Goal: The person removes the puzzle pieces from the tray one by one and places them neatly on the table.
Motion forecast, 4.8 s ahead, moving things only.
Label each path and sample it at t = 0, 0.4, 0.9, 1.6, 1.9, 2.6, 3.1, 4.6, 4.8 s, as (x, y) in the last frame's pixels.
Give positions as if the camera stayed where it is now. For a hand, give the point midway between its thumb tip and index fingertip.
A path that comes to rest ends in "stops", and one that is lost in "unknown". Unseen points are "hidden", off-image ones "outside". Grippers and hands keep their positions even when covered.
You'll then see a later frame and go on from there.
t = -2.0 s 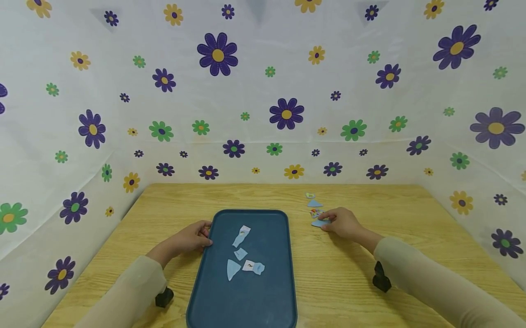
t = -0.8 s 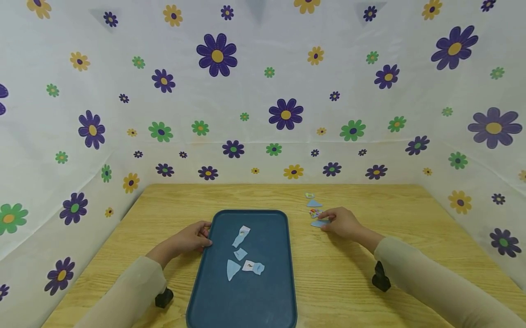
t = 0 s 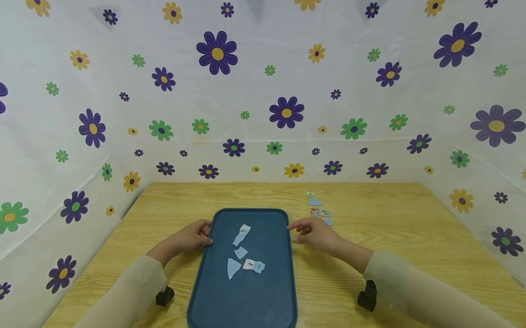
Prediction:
pink and blue puzzle piece: (254, 266) (254, 266) (254, 266) (253, 265) (253, 265) (252, 267) (254, 266) (294, 242) (300, 240)
right hand: (291, 231) (273, 244) (259, 257) (253, 262) (252, 264) (252, 265) (254, 263) (292, 241) (299, 238)

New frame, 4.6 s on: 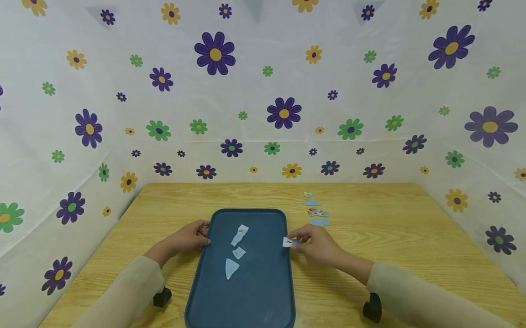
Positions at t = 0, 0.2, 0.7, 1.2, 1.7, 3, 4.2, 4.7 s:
pink and blue puzzle piece: (292, 242) (298, 240) (313, 236) (319, 234) (320, 232) (321, 232) hidden hidden
right hand: (290, 241) (296, 238) (310, 234) (317, 231) (318, 230) (319, 229) (279, 221) (255, 224)

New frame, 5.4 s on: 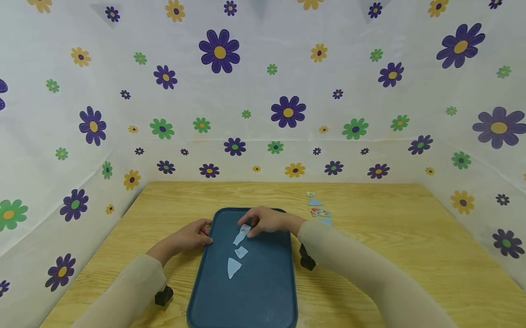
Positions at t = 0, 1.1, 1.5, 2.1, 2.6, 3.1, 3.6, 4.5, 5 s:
long blue puzzle piece with pink end: (242, 235) (242, 236) (242, 235) (239, 233) (242, 230) (260, 227) (283, 227) (319, 232) (329, 238)
right hand: (245, 228) (243, 233) (244, 233) (242, 230) (245, 228) (262, 224) (285, 224) (320, 230) (330, 235)

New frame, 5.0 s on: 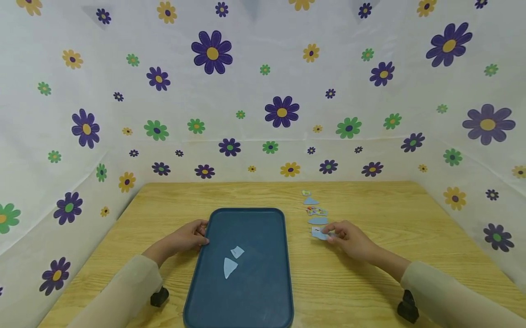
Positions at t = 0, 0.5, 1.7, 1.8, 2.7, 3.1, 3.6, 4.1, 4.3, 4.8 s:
right hand: (324, 233) (324, 237) (325, 239) (325, 239) (312, 228) (292, 227) (268, 227) (248, 237) (243, 243) (236, 249)

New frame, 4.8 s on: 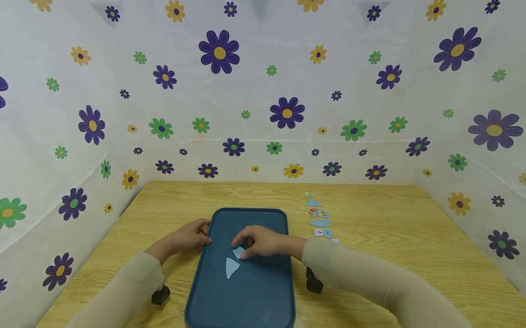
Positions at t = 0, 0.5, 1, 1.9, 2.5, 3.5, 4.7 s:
small squarish blue puzzle piece: (239, 251) (239, 252) (240, 253) (244, 248) (261, 240) (303, 245) (330, 254)
right hand: (239, 249) (238, 252) (237, 253) (242, 247) (259, 237) (298, 242) (325, 251)

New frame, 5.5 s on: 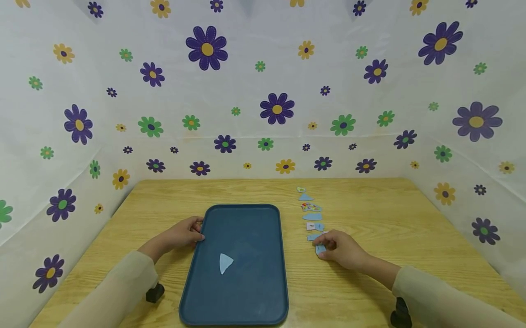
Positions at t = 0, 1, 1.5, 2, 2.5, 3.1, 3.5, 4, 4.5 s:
right hand: (316, 247) (316, 247) (314, 243) (288, 237) (259, 243) (235, 256) (229, 257) stops

